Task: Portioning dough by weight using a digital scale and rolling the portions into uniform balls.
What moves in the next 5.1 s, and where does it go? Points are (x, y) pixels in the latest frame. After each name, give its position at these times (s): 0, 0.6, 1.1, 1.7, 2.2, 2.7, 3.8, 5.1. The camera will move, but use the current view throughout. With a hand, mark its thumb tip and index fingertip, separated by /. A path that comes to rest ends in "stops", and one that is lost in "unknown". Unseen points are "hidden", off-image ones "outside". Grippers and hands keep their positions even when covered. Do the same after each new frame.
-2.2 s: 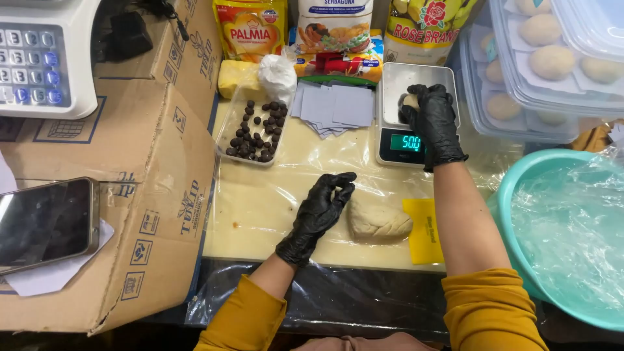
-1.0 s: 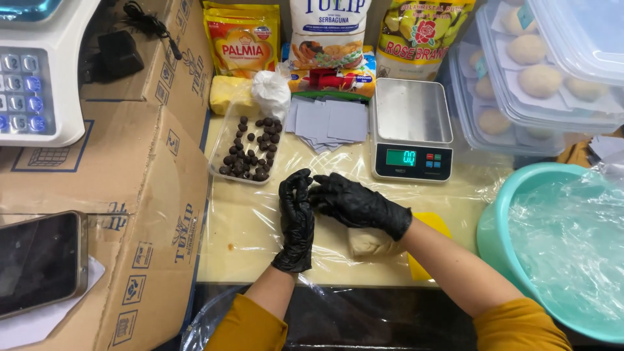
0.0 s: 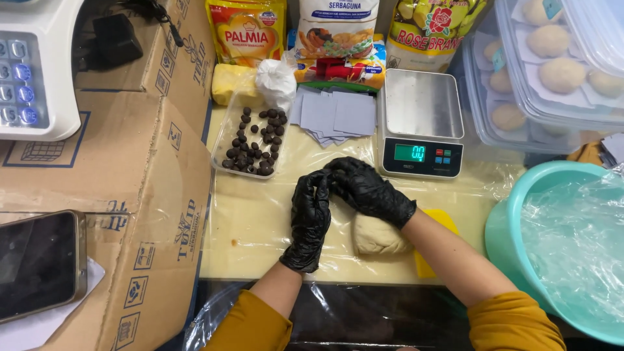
left hand: (323, 181)/(325, 176) (325, 181)/(327, 174) (325, 181)/(326, 172) (325, 184)/(327, 167) (324, 185)/(324, 164) (323, 182)/(320, 158) (327, 176)/(316, 161) (328, 177)/(315, 161)
right hand: (329, 187)/(326, 180) (342, 204)/(334, 190) (326, 199)/(322, 189) (343, 196)/(341, 187) (330, 181)/(332, 176) (325, 192)/(322, 182) (345, 205)/(344, 201) (338, 202)/(337, 194)

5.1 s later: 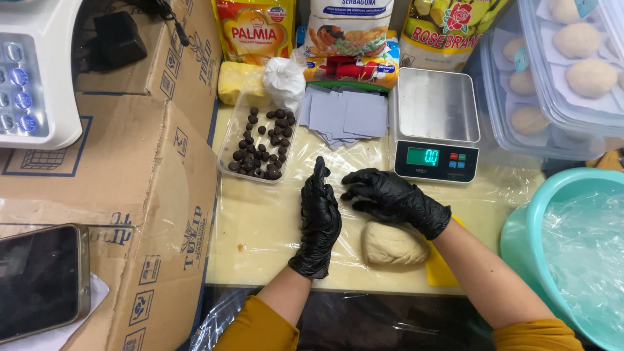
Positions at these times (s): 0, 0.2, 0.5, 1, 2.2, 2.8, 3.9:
left hand: (338, 182)/(325, 166) (337, 182)/(329, 165) (336, 185)/(331, 166) (337, 183)/(330, 164) (336, 183)/(329, 165) (332, 184)/(322, 166) (328, 176)/(311, 163)
right hand: (348, 208)/(347, 198) (336, 190)/(336, 180) (347, 188)/(348, 175) (336, 183)/(339, 172) (374, 152)/(367, 146) (335, 205)/(327, 188) (362, 191)/(354, 171)

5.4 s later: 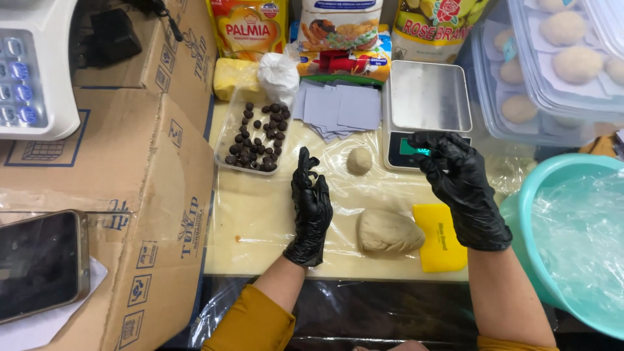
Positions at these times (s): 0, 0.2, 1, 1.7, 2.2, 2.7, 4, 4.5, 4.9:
large dough lump: (389, 231) (389, 231) (391, 233) (388, 236) (370, 233) (364, 234) (368, 231) (388, 236) (396, 234)
yellow plastic dough scraper: (441, 237) (441, 237) (437, 237) (454, 252) (403, 237) (380, 237) (423, 274) (448, 259) (448, 259)
oblong dough portion: hidden hidden hidden hidden hidden hidden hidden (410, 243) (444, 171)
left hand: (328, 172)/(314, 157) (345, 183)/(339, 166) (376, 265)/(379, 204) (372, 257)/(378, 209) (370, 259)/(368, 215) (368, 256)/(364, 218) (366, 251)/(359, 220) (386, 248)/(380, 219) (375, 218)/(373, 202)
right hand: (409, 158)/(417, 137) (432, 190)/(438, 175) (419, 247)/(455, 206) (451, 245)/(464, 211) (399, 227)/(405, 187) (372, 232)/(377, 204) (419, 268)/(426, 223) (379, 270)/(381, 213) (461, 167)/(454, 150)

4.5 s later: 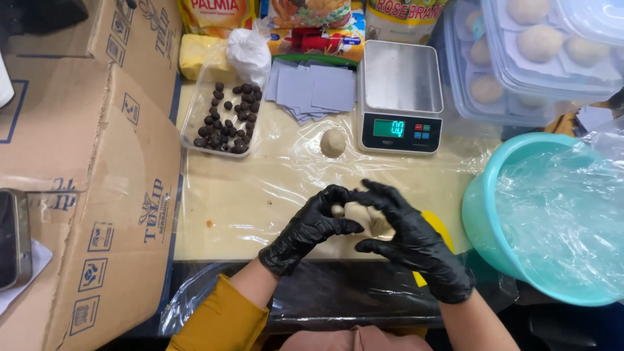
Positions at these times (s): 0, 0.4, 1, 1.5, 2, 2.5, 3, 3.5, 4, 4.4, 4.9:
oblong dough portion: (381, 220) (416, 150) (411, 73) (406, 72) (406, 66) (406, 66) (407, 72) (415, 69) (416, 75) (414, 85) (415, 89)
left hand: (359, 227)/(354, 199) (349, 198)/(346, 182) (342, 194)/(346, 184) (341, 193)/(348, 182) (342, 192)/(348, 181) (342, 192)/(349, 182) (342, 182)/(345, 174) (416, 76)/(424, 44) (427, 88)/(424, 68) (412, 97)/(409, 81) (433, 60)/(427, 61)
right hand: (352, 248)/(353, 192) (431, 145)/(425, 129) (399, 76)/(412, 56) (401, 71)/(406, 56) (415, 66)/(423, 46) (415, 66)/(423, 47) (412, 87)/(418, 54) (412, 89)/(416, 61) (411, 68)/(415, 63) (409, 83)/(413, 77) (437, 121)/(440, 110)

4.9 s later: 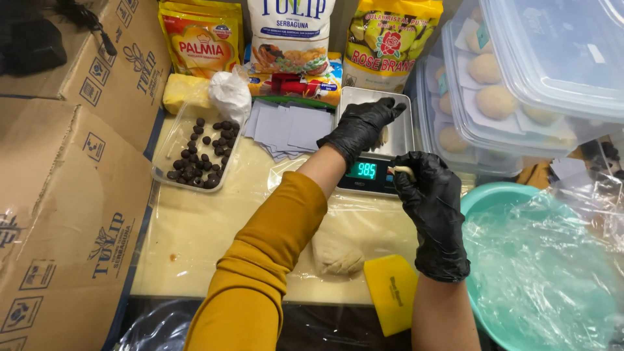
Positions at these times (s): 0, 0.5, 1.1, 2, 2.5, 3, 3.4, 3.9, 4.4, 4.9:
oblong dough portion: (382, 135) (369, 127) (369, 127) (386, 136) (382, 133) (372, 123) stops
tiny dough scrap: (402, 172) (361, 246) hidden hidden (400, 176) (373, 230) (376, 192) (380, 139) (380, 144) (381, 147)
left hand: (396, 110)/(393, 110) (327, 179)/(326, 159) (327, 179)/(325, 164) (389, 134)/(386, 126) (389, 137)/(393, 118) (360, 200)/(352, 187) (341, 196)/(335, 186) (351, 159)/(353, 142) (379, 151)/(376, 148) (369, 152)/(370, 150)
right hand: (394, 168)/(398, 158) (354, 248)/(354, 234) (374, 217)/(366, 213) (381, 135)/(388, 127) (394, 171)/(397, 163) (355, 224)/(361, 215) (396, 189)/(391, 186) (378, 140)/(377, 126) (376, 154)/(385, 142) (363, 144)/(371, 141)

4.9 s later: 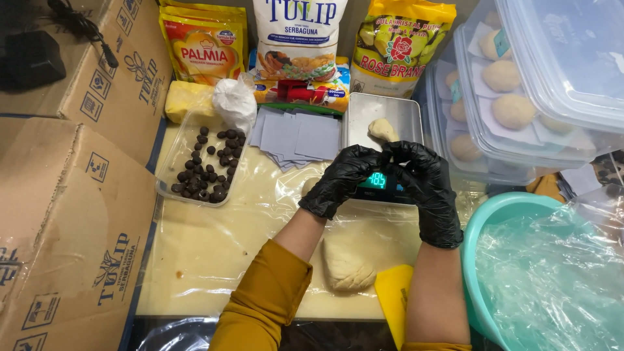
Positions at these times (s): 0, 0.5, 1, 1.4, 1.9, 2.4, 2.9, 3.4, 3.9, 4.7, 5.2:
oblong dough portion: (382, 130) (382, 130) (382, 130) (382, 130) (382, 130) (382, 130) (382, 130) (378, 130) (404, 120) (417, 224) (412, 243)
left hand: (380, 160)/(379, 158) (379, 160)/(377, 160) (379, 159)/(377, 158) (374, 144)/(372, 149) (361, 130)/(359, 136) (362, 133)/(360, 137) (363, 132)/(361, 137) (357, 121)/(354, 122) (360, 121)/(360, 126) (331, 184)/(331, 191) (295, 235)/(301, 238)
right hand: (377, 156)/(385, 153) (376, 161)/(382, 147) (377, 162)/(381, 147) (394, 145)/(394, 133) (386, 134)/(380, 127) (394, 131)/(406, 130) (394, 140)/(406, 129) (369, 136)/(377, 114) (407, 113)/(407, 101) (432, 194)/(419, 212) (416, 233)/(403, 225)

